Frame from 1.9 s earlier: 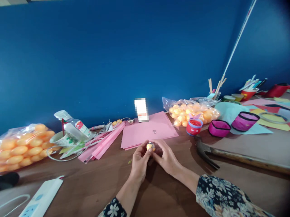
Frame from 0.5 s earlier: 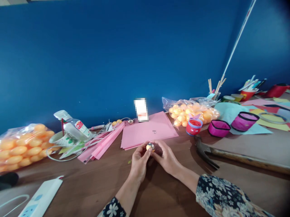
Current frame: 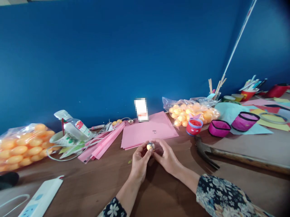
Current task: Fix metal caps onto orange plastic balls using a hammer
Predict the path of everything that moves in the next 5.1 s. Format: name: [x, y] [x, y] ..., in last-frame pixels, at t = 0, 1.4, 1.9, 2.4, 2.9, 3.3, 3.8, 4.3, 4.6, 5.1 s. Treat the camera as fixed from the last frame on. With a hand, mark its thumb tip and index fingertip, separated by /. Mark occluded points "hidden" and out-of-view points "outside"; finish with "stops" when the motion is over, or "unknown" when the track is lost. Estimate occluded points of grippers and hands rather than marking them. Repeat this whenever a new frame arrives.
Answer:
orange ball with metal cap: [151, 146] [150, 147] [150, 148] [152, 148] [154, 151] [154, 152] [153, 148] stops
claw hammer with wooden handle: [235, 157] [255, 166] [236, 173] [207, 198] [194, 191] [191, 192] [196, 188] [192, 188] [191, 188] [186, 190]
left hand: [152, 149]/[149, 141] [151, 150]/[147, 140] [151, 150]/[148, 140] [153, 153]/[149, 140] [156, 155]/[153, 141] [155, 154]/[152, 142] [150, 151]/[152, 146] [149, 150]/[150, 141] [150, 151]/[149, 144] [148, 149]/[149, 146]
right hand: [153, 152]/[152, 142] [225, 157]/[217, 148] [217, 163]/[214, 159] [196, 188]/[194, 192] [181, 175]/[185, 183] [178, 174]/[183, 183] [180, 169]/[181, 175] [178, 168]/[178, 172] [177, 170]/[179, 177] [174, 172]/[177, 178]

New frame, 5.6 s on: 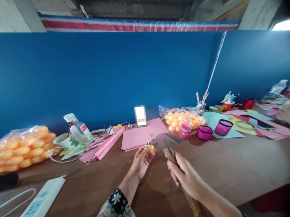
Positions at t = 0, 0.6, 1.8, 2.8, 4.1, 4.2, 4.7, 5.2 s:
left hand: [147, 148]/[148, 146] [148, 149]/[149, 143] [147, 148]/[149, 145] [149, 149]/[148, 143] [150, 150]/[148, 142] [150, 150]/[149, 142] [152, 151]/[149, 142] [153, 152]/[150, 145]

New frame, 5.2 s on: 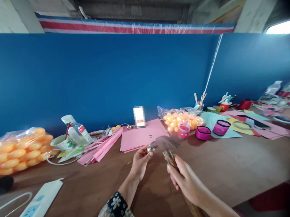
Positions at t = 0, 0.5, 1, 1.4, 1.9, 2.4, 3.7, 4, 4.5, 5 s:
left hand: [152, 153]/[149, 146] [149, 151]/[148, 144] [147, 149]/[147, 144] [147, 150]/[147, 143] [147, 149]/[147, 143] [149, 151]/[147, 143] [147, 150]/[146, 145] stops

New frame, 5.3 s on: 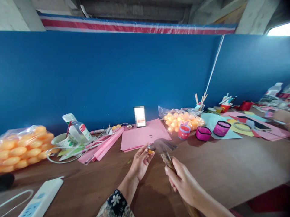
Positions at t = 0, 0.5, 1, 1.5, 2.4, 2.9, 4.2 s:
left hand: [148, 149]/[148, 143] [149, 149]/[148, 143] [148, 149]/[148, 143] [146, 148]/[148, 143] [150, 151]/[148, 143] [152, 153]/[149, 143] [155, 155]/[151, 145]

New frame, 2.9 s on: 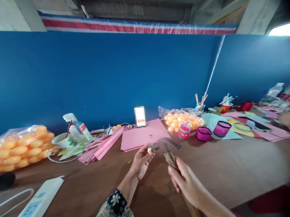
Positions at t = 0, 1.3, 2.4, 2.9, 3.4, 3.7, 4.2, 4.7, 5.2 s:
claw hammer with wooden handle: [179, 174] [179, 173] [180, 175] [178, 175] [206, 167] [219, 167] [220, 165] [223, 163] [225, 161]
left hand: [152, 153]/[149, 143] [154, 155]/[150, 145] [151, 151]/[148, 148] [148, 149]/[150, 149] [146, 147]/[148, 147] stops
right hand: [169, 167]/[171, 172] [169, 167]/[172, 172] [171, 168]/[173, 174] [169, 168]/[172, 174] [195, 164]/[192, 159] [204, 163]/[200, 158] [206, 162]/[202, 156] [207, 159]/[202, 153] [206, 155]/[200, 147]

